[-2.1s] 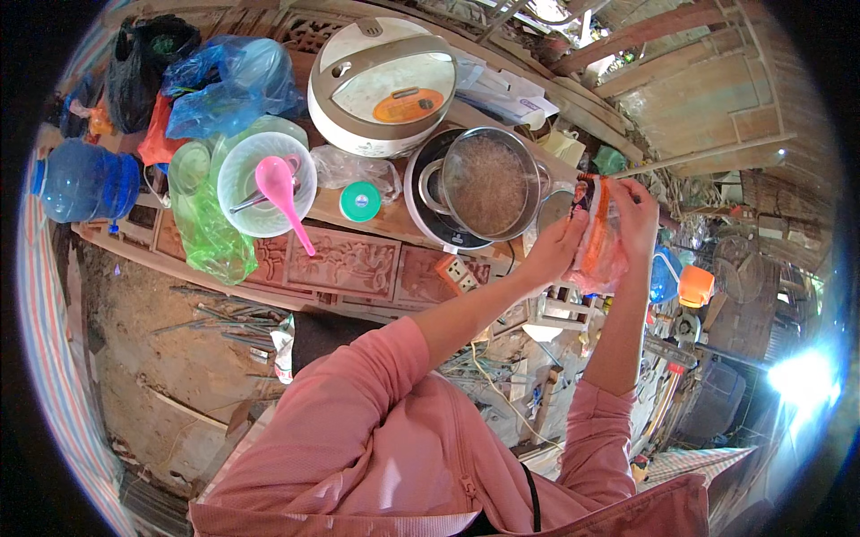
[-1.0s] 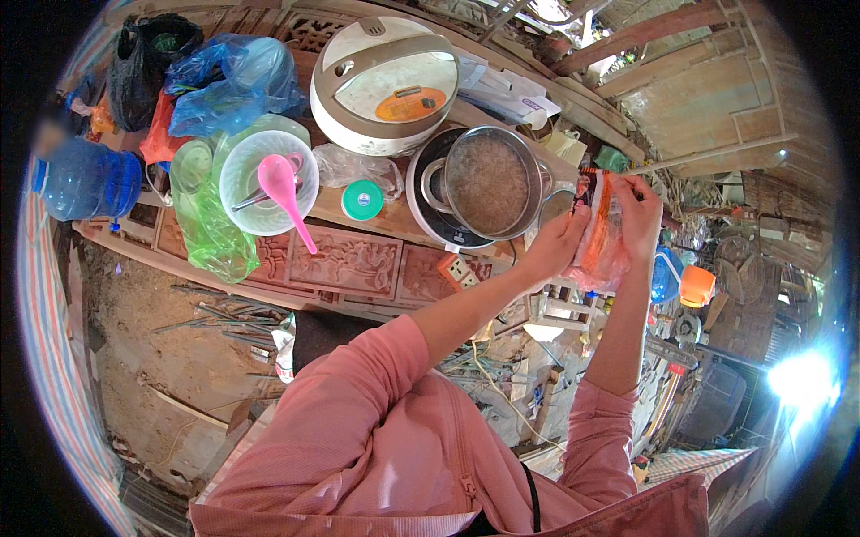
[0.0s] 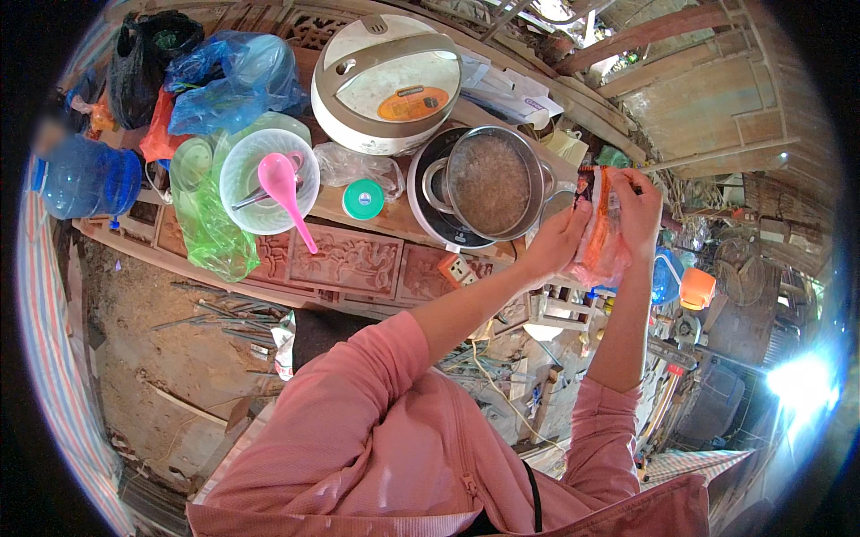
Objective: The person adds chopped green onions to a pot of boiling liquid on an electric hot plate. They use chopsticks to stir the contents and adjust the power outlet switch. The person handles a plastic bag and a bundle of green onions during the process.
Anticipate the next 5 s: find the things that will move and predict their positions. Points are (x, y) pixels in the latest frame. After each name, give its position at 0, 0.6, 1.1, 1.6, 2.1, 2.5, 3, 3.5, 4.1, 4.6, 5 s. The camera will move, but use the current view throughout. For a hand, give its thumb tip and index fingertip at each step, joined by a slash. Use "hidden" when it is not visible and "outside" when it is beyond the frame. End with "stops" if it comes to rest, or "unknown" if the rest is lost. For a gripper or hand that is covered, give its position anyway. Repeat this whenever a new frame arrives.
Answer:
orange seasoning packet in pink plastic bag: (598, 228) (598, 226) (596, 224) (596, 227) (597, 229) (595, 230) (591, 220) (580, 213) (585, 255) (486, 308) (377, 265)
pair of black chopsticks: hidden hidden hidden hidden hidden hidden hidden hidden hidden (548, 317) (385, 252)
left hand: (585, 199)/(597, 229) (582, 198)/(593, 231) (579, 198)/(590, 225) (581, 200)/(592, 226) (584, 201)/(594, 230) (581, 202)/(592, 233) (573, 197)/(585, 228) (559, 186)/(570, 222) (581, 240)/(562, 237) (454, 324)/(458, 271) (348, 280)/(341, 238)
right hand: (614, 169)/(611, 173) (615, 170)/(612, 173) (612, 170)/(610, 173) (614, 169)/(612, 172) (614, 173)/(613, 175) (614, 172)/(613, 178) (600, 162)/(599, 167) (585, 150)/(585, 157) (621, 228)/(618, 223) (517, 305)/(517, 291) (384, 258)/(382, 241)

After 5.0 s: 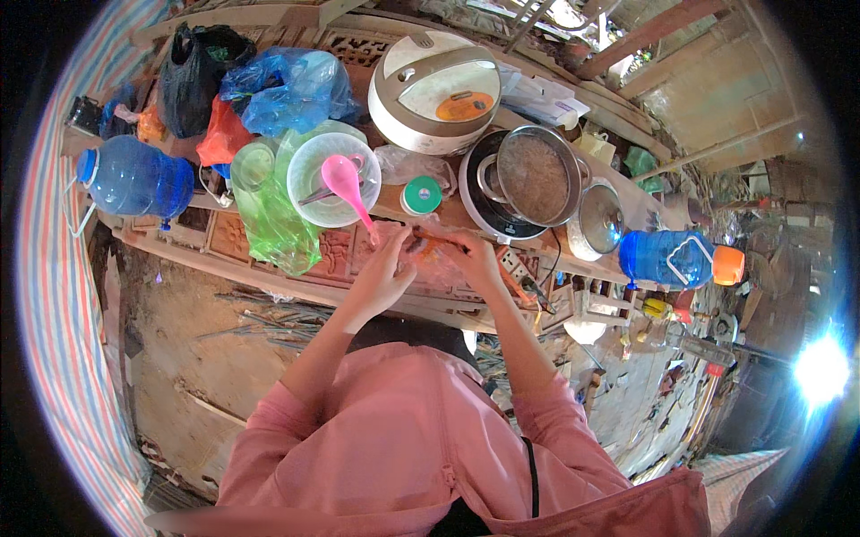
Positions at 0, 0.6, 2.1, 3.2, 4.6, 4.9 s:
orange seasoning packet in pink plastic bag: (434, 258) (426, 235) stops
pair of black chopsticks: (443, 243) (524, 310) (612, 215) (548, 188) (561, 195) (578, 198)
left hand: (412, 267)/(403, 230) (465, 318)/(480, 290) (372, 331)/(365, 317) (324, 352)/(327, 353) stops
right hand: (443, 248)/(440, 233) (494, 290)/(498, 255) (620, 228)/(620, 221) (552, 184)/(541, 181) (582, 187)/(568, 186) (580, 195)/(581, 191)

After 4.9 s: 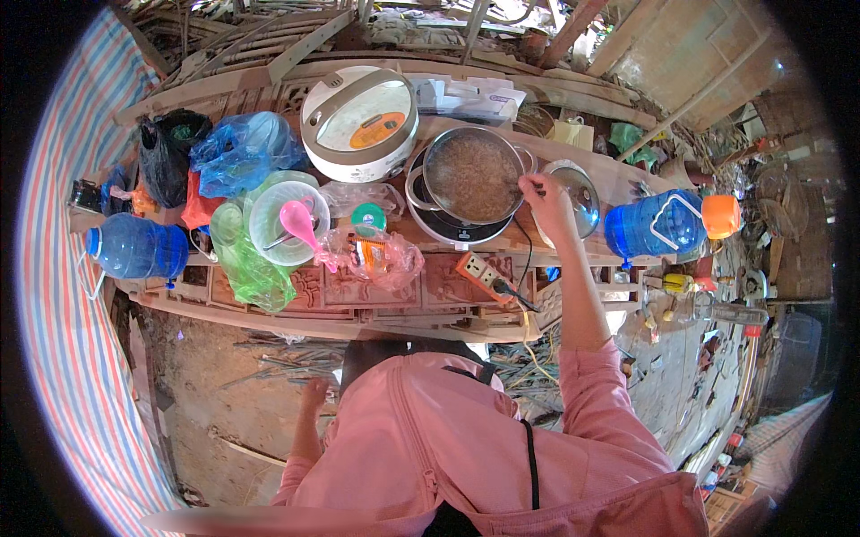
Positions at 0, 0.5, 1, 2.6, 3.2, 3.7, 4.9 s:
pair of black chopsticks: (524, 187) (503, 178) (503, 191) (295, 245) (304, 233) (297, 238) (304, 249)
left hand: (326, 379)/(328, 383) (325, 377)/(326, 378) (323, 376)/(327, 377) (305, 294)/(305, 282) (297, 272)/(293, 261) (302, 274)/(300, 264) (235, 170)/(236, 160)
right hand: (524, 183)/(527, 179) (518, 179)/(511, 177) (512, 197)/(510, 188) (322, 289)/(308, 277) (331, 281)/(316, 268) (334, 286)/(315, 271) (282, 184)/(282, 179)

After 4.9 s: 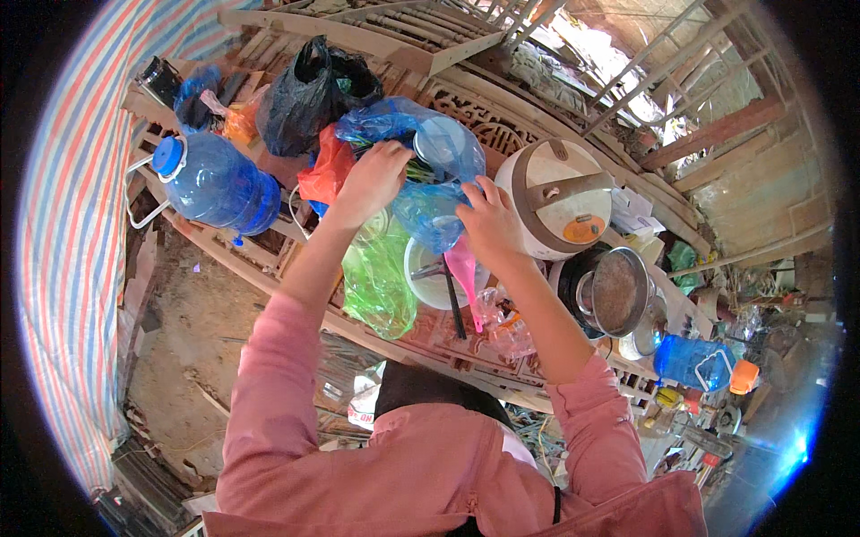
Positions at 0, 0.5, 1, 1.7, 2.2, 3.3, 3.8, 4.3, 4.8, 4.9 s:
bunch of green onions: (418, 169) (418, 169) (390, 160) (391, 151) (431, 148) (302, 221) (296, 263) (337, 267) stops
blue plastic bag: (423, 168) (427, 167) (427, 163) (430, 160) (425, 161) (405, 159) (401, 163) (366, 166) stops
left hand: (407, 170)/(410, 159) (414, 167)/(412, 163) (425, 160)/(423, 151) (420, 175)/(417, 160) (418, 164)/(425, 144) (355, 225)/(352, 223) (337, 259)/(345, 273) (384, 259)/(391, 267) (385, 250)/(401, 255) (382, 254)/(396, 263)
right hand: (465, 222)/(464, 215) (474, 234)/(473, 228) (475, 224)/(473, 216) (481, 217)/(479, 209) (494, 217)/(491, 209) (429, 161)/(423, 157) (432, 153)/(431, 152) (426, 161)/(428, 160) (397, 258)/(400, 251) (401, 247)/(400, 241)

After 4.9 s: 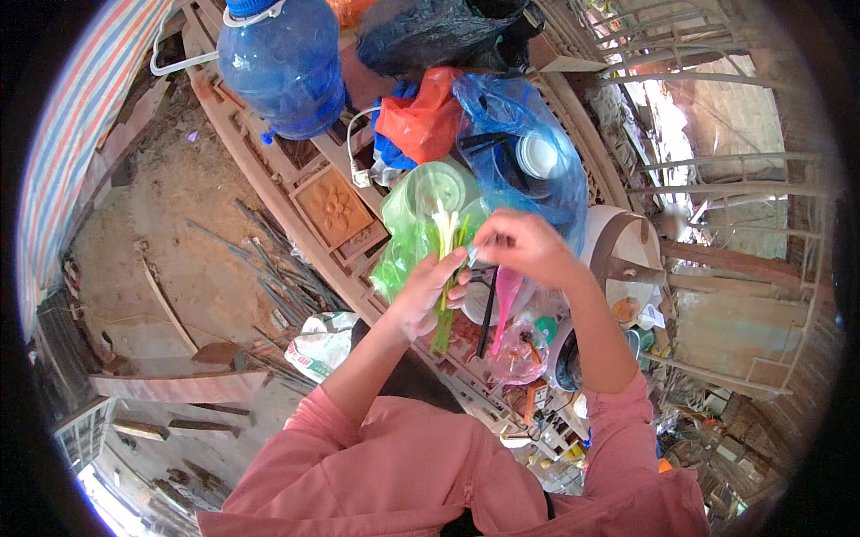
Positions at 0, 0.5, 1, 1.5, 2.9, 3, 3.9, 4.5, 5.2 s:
bunch of green onions: (446, 268) (418, 266) (425, 264) (434, 272) (505, 337) (510, 349) (579, 411) (605, 388) (616, 384)
left hand: (459, 249)/(465, 263) (428, 246)/(436, 261) (438, 251)/(441, 268) (449, 261)/(451, 275) (525, 344)/(519, 344) (529, 358)/(523, 356) (588, 421)/(584, 410) (608, 402)/(605, 391) (620, 397)/(620, 385)
right hand: (486, 255)/(486, 246) (505, 167)/(506, 169) (502, 163)/(504, 164) (494, 159)/(499, 160) (547, 362)/(556, 349) (546, 378)/(556, 368) (598, 420)/(605, 419) (615, 415)/(622, 412) (630, 413)/(634, 410)

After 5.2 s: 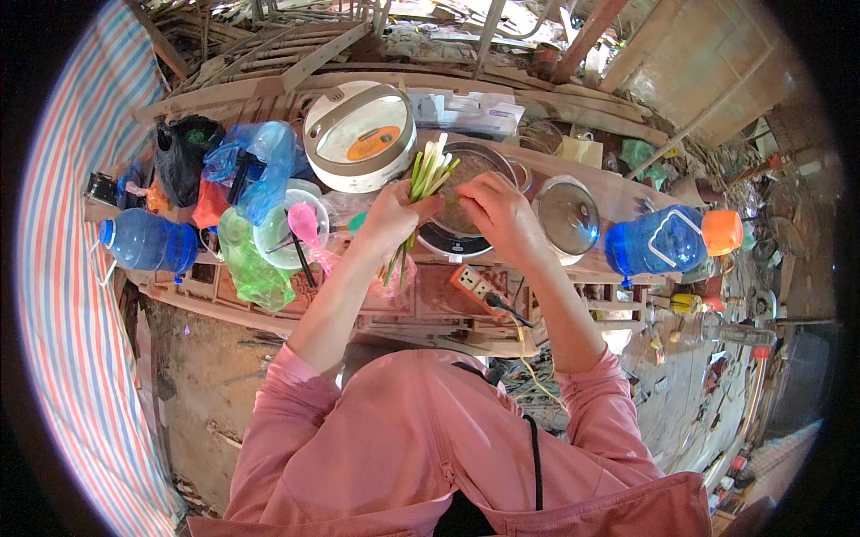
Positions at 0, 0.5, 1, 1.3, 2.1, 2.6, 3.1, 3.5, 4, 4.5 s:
bunch of green onions: (419, 197) (426, 182) (443, 163) (440, 161) (405, 175) (339, 286) (307, 299) (301, 302) (296, 297) (307, 288)
white hot plate knob: (456, 258) (456, 258) (456, 258) (456, 258) (456, 258) (456, 258) (456, 260) (457, 261) (461, 264) (467, 273)
left hand: (443, 201)/(440, 193) (445, 186)/(439, 191) (465, 170)/(462, 170) (457, 171)/(460, 166) (431, 172)/(427, 173) (359, 275)/(357, 273) (324, 296)/(320, 299) (317, 301)/(314, 304) (312, 294)/(310, 295) (323, 286)/(319, 289)
right hand: (468, 201)/(467, 194) (490, 176)/(485, 166) (477, 173)/(477, 165) (486, 165)/(485, 151) (511, 175)/(512, 167) (458, 268)/(458, 269) (449, 256)/(453, 267) (446, 255)/(455, 261) (445, 254)/(455, 259) (438, 255)/(448, 258)

